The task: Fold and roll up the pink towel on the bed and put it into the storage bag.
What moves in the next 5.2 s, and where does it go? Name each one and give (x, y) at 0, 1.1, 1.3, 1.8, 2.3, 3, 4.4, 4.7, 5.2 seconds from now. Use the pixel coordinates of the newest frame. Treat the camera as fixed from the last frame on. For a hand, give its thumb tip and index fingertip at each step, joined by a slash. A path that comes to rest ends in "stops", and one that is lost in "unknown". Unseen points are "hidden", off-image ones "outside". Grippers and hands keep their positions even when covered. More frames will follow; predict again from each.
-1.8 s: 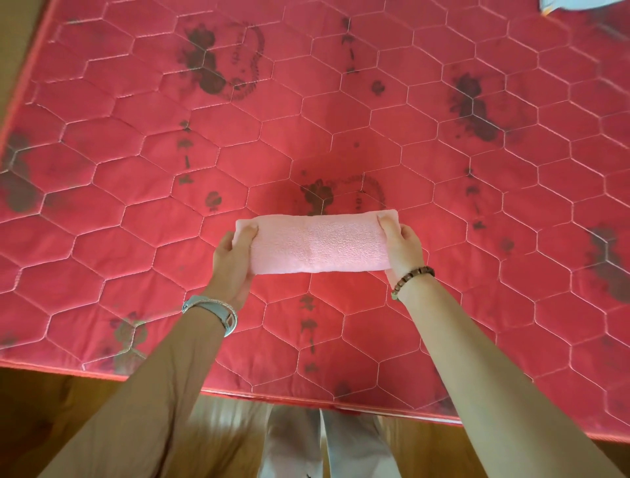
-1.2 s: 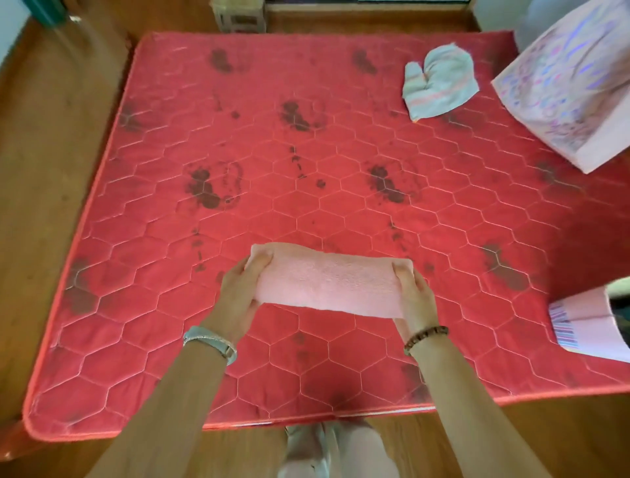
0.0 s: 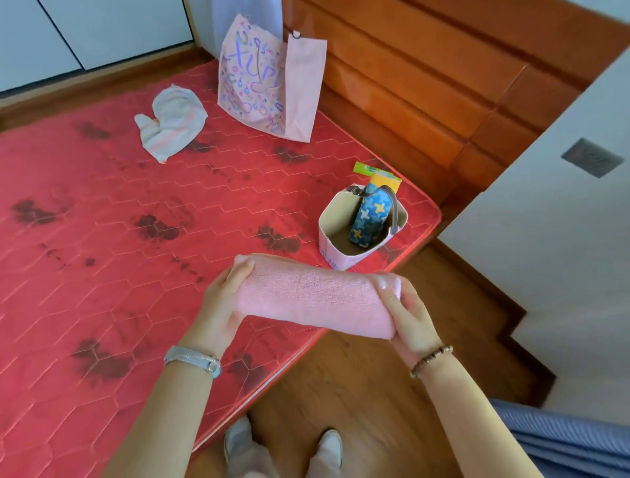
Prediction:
pink towel: (317, 297) (341, 224) (347, 230) (348, 232) (345, 233) (351, 243) stops
left hand: (253, 259)/(256, 258) (317, 193)/(326, 200) (345, 213)/(347, 218) (353, 221)/(348, 235) (345, 235)/(341, 228) (349, 238)/(340, 231) (333, 209)/(337, 210) (322, 178)/(332, 179) (291, 151)/(306, 150)
right hand: (375, 283)/(371, 280) (373, 223)/(376, 236) (363, 235)/(370, 250) (353, 231)/(359, 246) (352, 238)/(356, 248) (361, 245)/(359, 252) (385, 225)/(376, 219) (400, 201)/(391, 197) (435, 184)/(418, 181)

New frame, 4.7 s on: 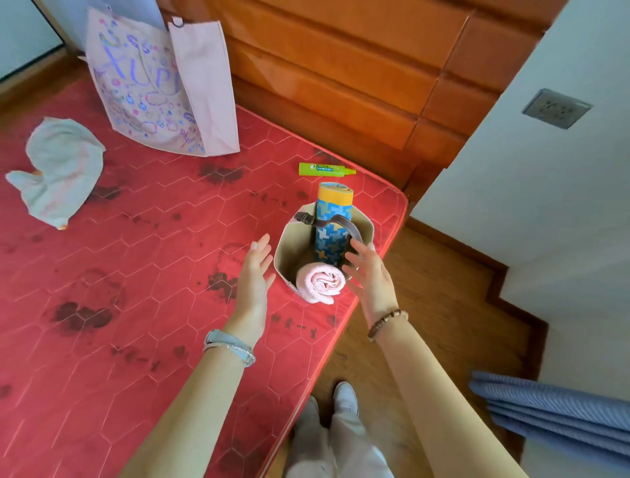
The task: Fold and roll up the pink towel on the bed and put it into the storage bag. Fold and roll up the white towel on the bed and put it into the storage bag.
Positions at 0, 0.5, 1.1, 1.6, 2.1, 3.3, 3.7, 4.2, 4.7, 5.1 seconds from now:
left hand: (254, 242)/(269, 233) (184, 254)/(212, 233) outside/(147, 435) unknown
right hand: (363, 245)/(350, 241) (405, 240)/(380, 229) (468, 322)/(414, 301) outside unknown

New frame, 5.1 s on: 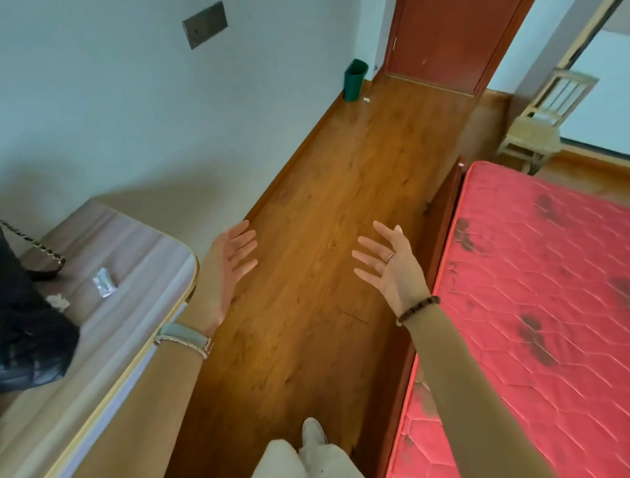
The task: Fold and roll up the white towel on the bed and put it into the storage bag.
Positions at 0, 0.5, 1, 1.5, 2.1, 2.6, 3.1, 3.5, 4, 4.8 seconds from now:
left hand: (225, 227)/(249, 222) (289, 121)/(299, 138) (350, 51)/(363, 67) (421, 12)/(422, 33) outside/(449, 5) outside outside outside outside outside
right hand: (394, 225)/(374, 222) (437, 154)/(415, 152) (483, 99)/(461, 99) (537, 53)/(515, 54) (555, 18)/(539, 19) outside outside outside outside outside

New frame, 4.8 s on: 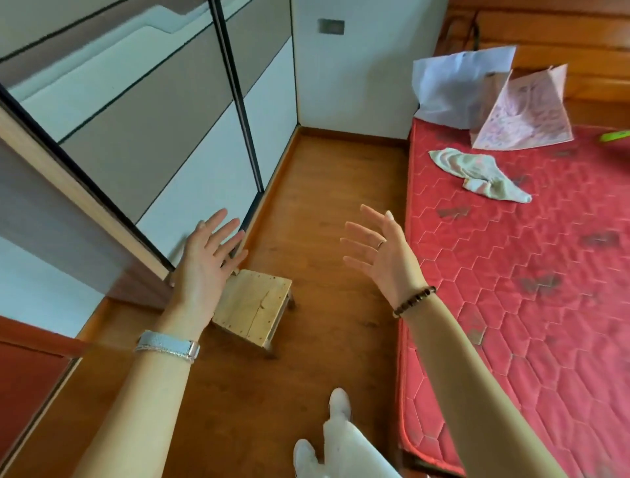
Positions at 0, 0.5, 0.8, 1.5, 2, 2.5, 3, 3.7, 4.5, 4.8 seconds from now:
left hand: (205, 220)/(229, 208) (311, 140)/(326, 140) (360, 112)/(371, 115) (409, 72)/(420, 78) (416, 52)/(428, 58) (449, 40)/(457, 47) (478, 34)/(486, 41) (489, 64)/(493, 72) (451, 143)/(452, 144) (448, 154)/(447, 151)
right hand: (384, 212)/(361, 206) (445, 158)/(425, 155) (473, 133)/(453, 133) (496, 96)/(494, 86) (496, 81)/(494, 70) (519, 67)/(509, 70) (548, 59)/(537, 61) (541, 80)/(532, 83) (489, 150)/(489, 154) (485, 154)/(486, 157)

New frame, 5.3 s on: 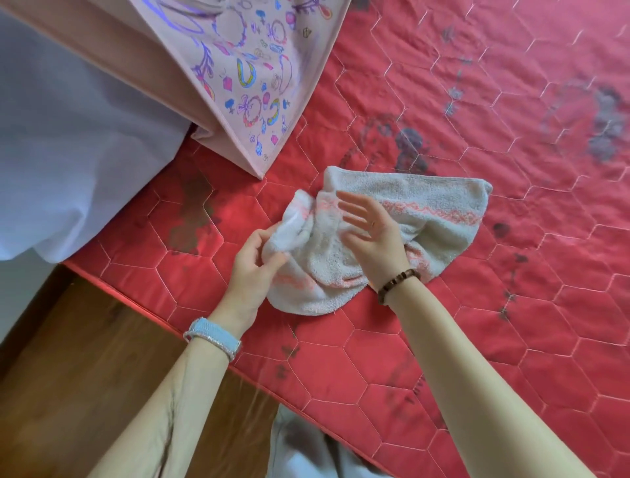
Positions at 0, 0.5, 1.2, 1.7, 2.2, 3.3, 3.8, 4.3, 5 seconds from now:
white towel with orange stripes: (340, 239) (382, 241) outside hidden hidden hidden (479, 325) (418, 306) (404, 304)
left hand: (292, 254)/(285, 246) (360, 246)/(345, 231) unknown
right hand: (345, 237)/(338, 196) (398, 219)/(395, 201) unknown

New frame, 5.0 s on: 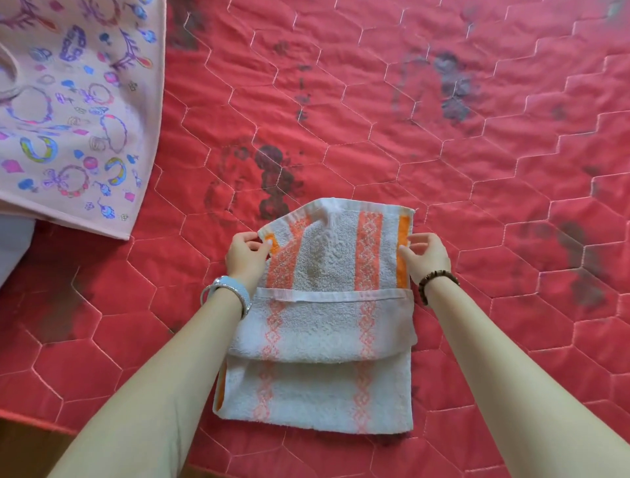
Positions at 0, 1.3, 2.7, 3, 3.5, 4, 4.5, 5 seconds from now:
white towel with orange stripes: (323, 315) (326, 277) (326, 292) (328, 291) (328, 291) (328, 306) (329, 304) (332, 273)
left hand: (268, 240)/(259, 236) (246, 254)/(232, 251) (237, 389)/(229, 362) (240, 381)/(226, 377) (233, 378)/(228, 393) (228, 405)/(216, 395) (233, 400)/(240, 380) (235, 270)/(236, 282)
right hand: (402, 245)/(409, 239) (407, 257)/(420, 259) (407, 383)/(413, 383) (418, 384)/(419, 382) (419, 402)/(419, 404) (421, 435)/(428, 427) (423, 411)/(409, 391) (430, 292)/(431, 299)

